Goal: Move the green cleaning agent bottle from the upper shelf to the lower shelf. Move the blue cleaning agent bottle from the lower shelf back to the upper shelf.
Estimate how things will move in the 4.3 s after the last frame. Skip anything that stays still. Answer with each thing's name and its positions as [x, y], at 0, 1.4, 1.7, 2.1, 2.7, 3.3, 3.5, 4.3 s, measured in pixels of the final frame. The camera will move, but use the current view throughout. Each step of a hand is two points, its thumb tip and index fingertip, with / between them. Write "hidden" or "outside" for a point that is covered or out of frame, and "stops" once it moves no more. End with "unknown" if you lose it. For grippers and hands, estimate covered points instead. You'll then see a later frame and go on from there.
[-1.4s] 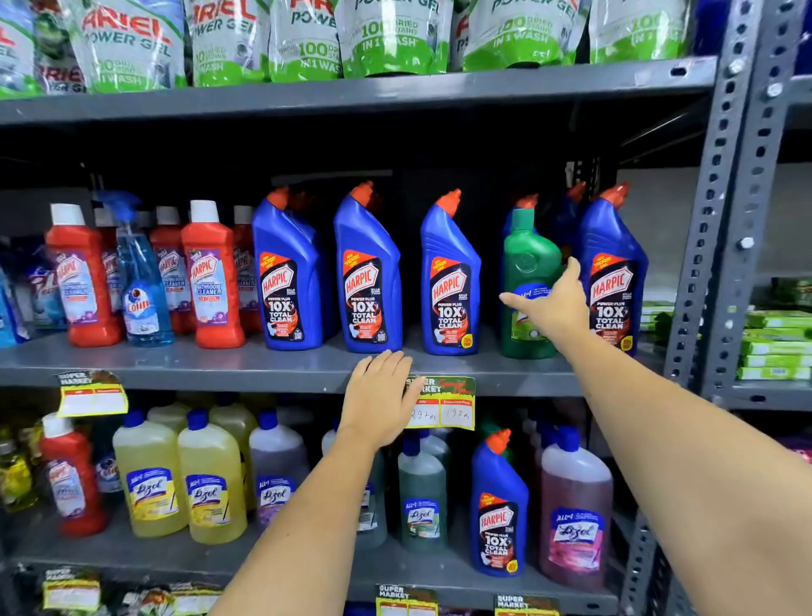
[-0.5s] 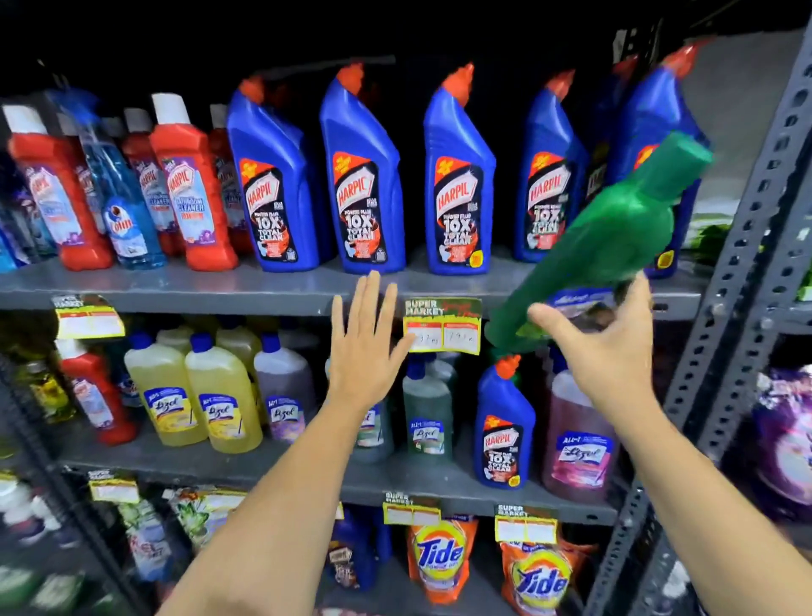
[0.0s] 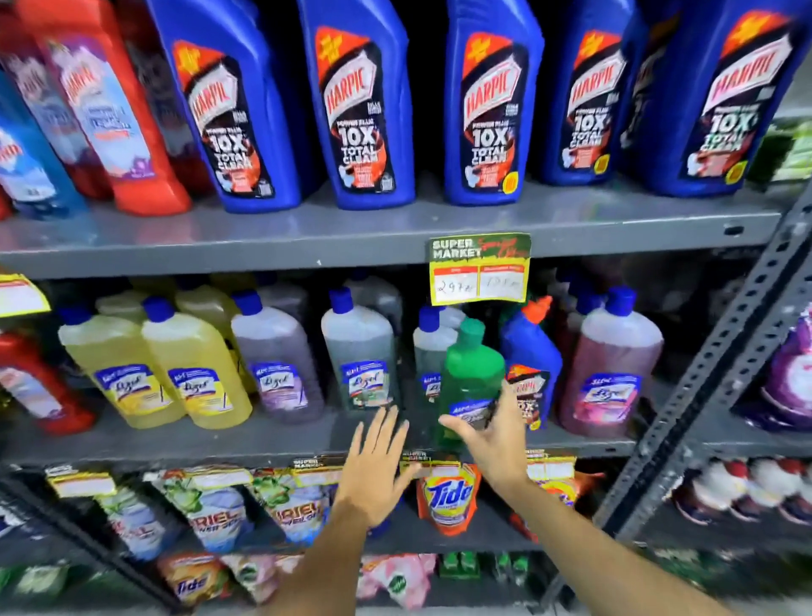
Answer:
green Lizol cleaner bottle: [469, 387] [448, 390] stops
blue Harpic bottle with orange cap: [532, 366] [535, 377] [637, 330] [735, 1] [619, 65] [614, 65] [614, 66] [601, 97]
left hand: [416, 462]/[400, 432] [402, 466]/[396, 430] [404, 310]/[408, 269] [447, 227]/[428, 221] [446, 224]/[432, 221] [445, 224]/[432, 219] [447, 225]/[431, 219] [438, 226]/[429, 196]
right hand: [439, 418]/[477, 376] [492, 406]/[555, 383] [543, 387]/[618, 341] [611, 97]/[738, 39] [544, 153]/[674, 84] [540, 162]/[658, 94] [542, 162]/[662, 95] [608, 148]/[667, 109]

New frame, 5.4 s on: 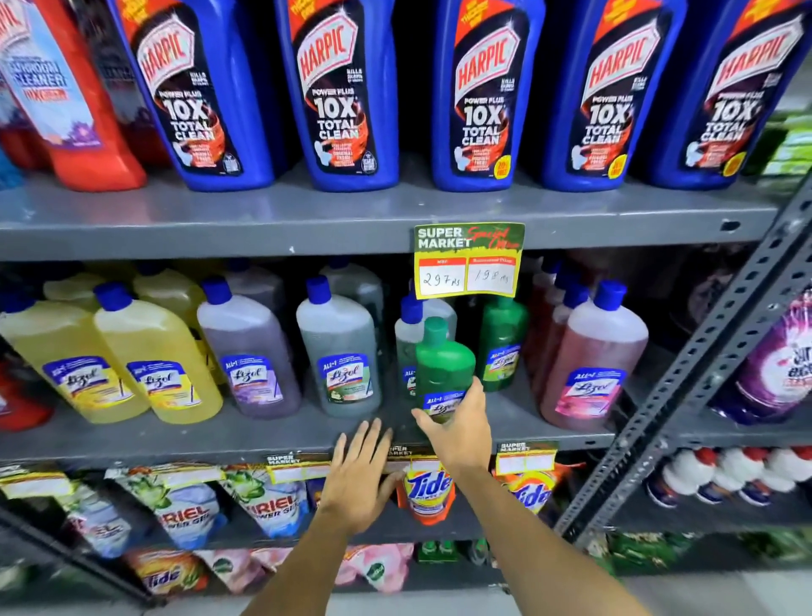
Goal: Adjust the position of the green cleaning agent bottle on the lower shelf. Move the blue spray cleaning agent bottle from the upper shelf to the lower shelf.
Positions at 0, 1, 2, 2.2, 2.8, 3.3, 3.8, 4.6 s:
green Lizol cleaner bottle: [443, 376] [512, 364] [503, 378] [503, 378] hidden hidden hidden hidden
left hand: [398, 464]/[383, 447] [399, 464]/[383, 446] [171, 367]/[141, 311] outside outside outside outside outside
right hand: [413, 410]/[462, 379] [476, 401]/[525, 374] [181, 317]/[203, 219] [22, 232]/[28, 118] outside outside outside outside

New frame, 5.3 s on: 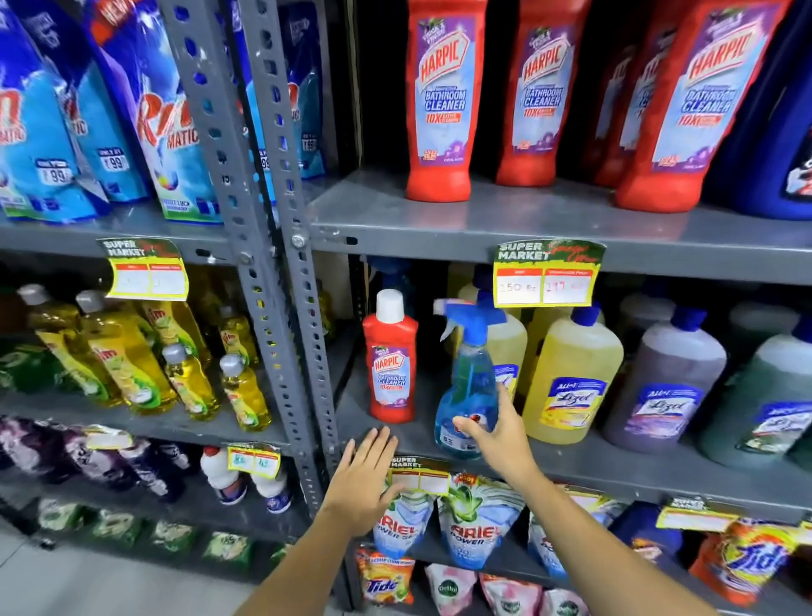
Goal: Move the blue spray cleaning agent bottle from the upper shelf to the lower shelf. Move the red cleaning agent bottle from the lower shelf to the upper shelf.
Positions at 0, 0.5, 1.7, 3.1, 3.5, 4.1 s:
red Harpic bathroom cleaner bottle: [391, 359] [391, 359] [388, 362] [593, 83] [571, 85] [549, 85]
left hand: [407, 476]/[390, 437] [401, 483]/[387, 453] [398, 484]/[386, 450] [444, 236]/[438, 222] stops
right hand: [457, 423]/[477, 388] [453, 419]/[475, 384] [374, 378]/[397, 356] [553, 192]/[593, 144] [534, 198]/[577, 151] [522, 194]/[552, 148]

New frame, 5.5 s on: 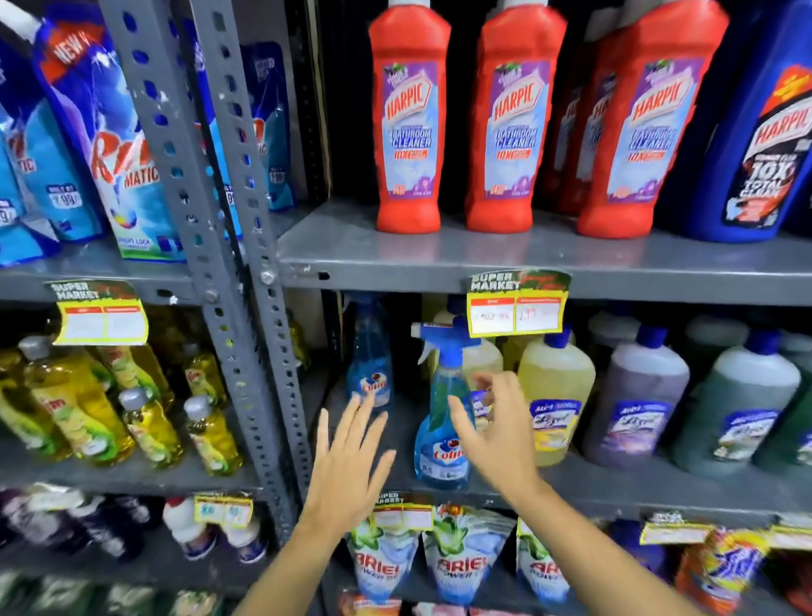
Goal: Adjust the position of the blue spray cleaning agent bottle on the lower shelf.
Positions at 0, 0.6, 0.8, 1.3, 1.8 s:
blue Colin spray bottle: [445, 413] [437, 408] [417, 405] [377, 387] [369, 386]
left hand: [393, 448]/[383, 415] [388, 515]/[379, 477] stops
right hand: [449, 399]/[466, 380] [425, 449]/[450, 419] [407, 441]/[433, 417] [372, 425]/[393, 400] [362, 425]/[387, 402]

